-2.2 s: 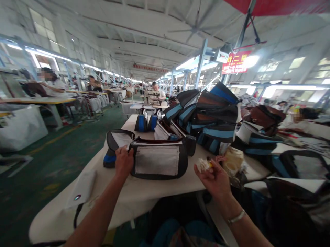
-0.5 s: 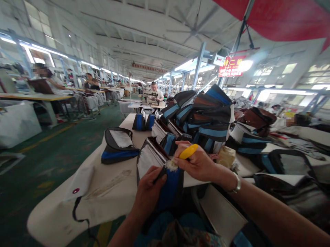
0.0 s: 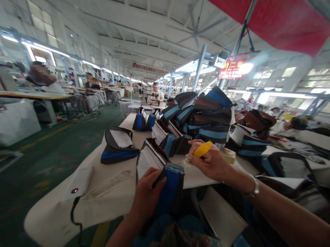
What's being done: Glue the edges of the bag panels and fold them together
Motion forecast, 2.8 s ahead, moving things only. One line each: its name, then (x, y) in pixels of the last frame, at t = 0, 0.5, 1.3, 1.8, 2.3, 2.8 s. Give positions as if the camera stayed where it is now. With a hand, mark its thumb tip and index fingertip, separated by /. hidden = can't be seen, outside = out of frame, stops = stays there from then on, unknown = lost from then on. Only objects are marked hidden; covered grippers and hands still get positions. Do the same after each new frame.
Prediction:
yellow-handled glue brush: (197, 153) (181, 148) (179, 157) (184, 180) (166, 167) (165, 154)
black and blue bag with floral lining: (159, 176) (161, 177) (159, 177) (160, 186) (158, 189) (162, 193)
left hand: (165, 178)/(169, 178) (171, 184)/(175, 177) (165, 188)/(169, 182) (147, 176)/(146, 172) (145, 184)/(142, 174) (147, 181)/(151, 177)
right hand: (187, 156)/(191, 162) (171, 155)/(179, 160) (174, 161)/(181, 164) (189, 165)/(188, 172) (172, 154)/(172, 161) (162, 147)/(163, 152)

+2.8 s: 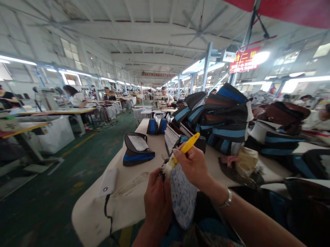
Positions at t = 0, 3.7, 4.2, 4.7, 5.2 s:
yellow-handled glue brush: (180, 153) (253, 156) (249, 158) (261, 163) (245, 145)
black and blue bag with floral lining: (180, 190) (157, 136) stops
black and blue bag with striped lining: (138, 149) hidden hidden (181, 173) (187, 171)
right hand: (177, 147)/(179, 152) (247, 155)/(251, 158) (246, 160)/(249, 162) (253, 157)/(256, 164) (234, 146)/(232, 145)

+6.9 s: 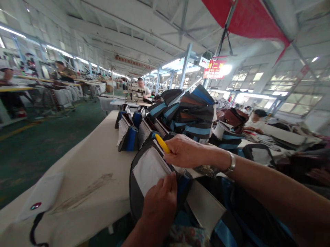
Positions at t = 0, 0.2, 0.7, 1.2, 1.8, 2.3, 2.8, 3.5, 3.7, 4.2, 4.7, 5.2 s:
yellow-handled glue brush: (164, 147) (179, 135) (174, 179) (175, 146) (149, 145) (189, 135) (168, 158) (177, 156) (150, 163) (147, 166) (170, 149) (150, 165)
black and blue bag with striped lining: (157, 178) (154, 177) (145, 201) (142, 198) (144, 197) (136, 184) (124, 172) (123, 176) (120, 182) (118, 186) (121, 188) (122, 188)
left hand: (168, 187)/(174, 174) (160, 185)/(167, 173) (131, 185)/(134, 174) (124, 178)/(131, 178) (126, 178)/(132, 182) (110, 166)/(116, 162) (96, 168)/(92, 165) (137, 182)/(139, 173) (132, 189)/(137, 182) (126, 190)/(131, 180) (134, 193)/(141, 181) (144, 196)/(148, 189)
right hand: (168, 154)/(172, 156) (177, 140)/(180, 144) (174, 163)/(173, 167) (172, 141)/(174, 145) (144, 145)/(144, 151) (187, 130)/(187, 136) (172, 154)/(174, 161) (176, 152)/(177, 156) (142, 167)/(140, 168) (142, 173)/(141, 174) (156, 156)/(157, 160) (146, 165)/(152, 170)

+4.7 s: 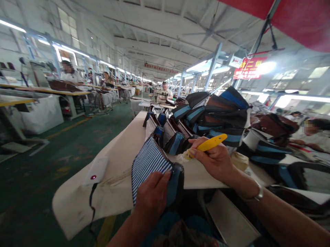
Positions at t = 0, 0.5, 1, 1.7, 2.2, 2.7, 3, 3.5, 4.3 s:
yellow-handled glue brush: (203, 148) (182, 160) (187, 167) (183, 164) (194, 178) (170, 175) (191, 153) (175, 158) (158, 188)
black and blue bag with striped lining: (156, 174) (156, 175) (157, 176) (156, 177) (163, 189) (155, 190) (157, 191) (156, 193) (154, 195)
left hand: (166, 181)/(172, 173) (174, 186)/(177, 182) (175, 191)/(180, 185) (174, 194)/(178, 187) (151, 171)/(147, 164) (150, 179)/(148, 169) (148, 170)/(153, 170) (146, 169)/(150, 172) (142, 174)/(144, 179)
right hand: (189, 152)/(190, 156) (178, 159)/(183, 165) (181, 169)/(185, 174) (178, 167)/(183, 173) (194, 165)/(196, 171) (175, 162)/(174, 173) (191, 147)/(190, 150) (164, 156)/(162, 155) (155, 187)/(153, 188)

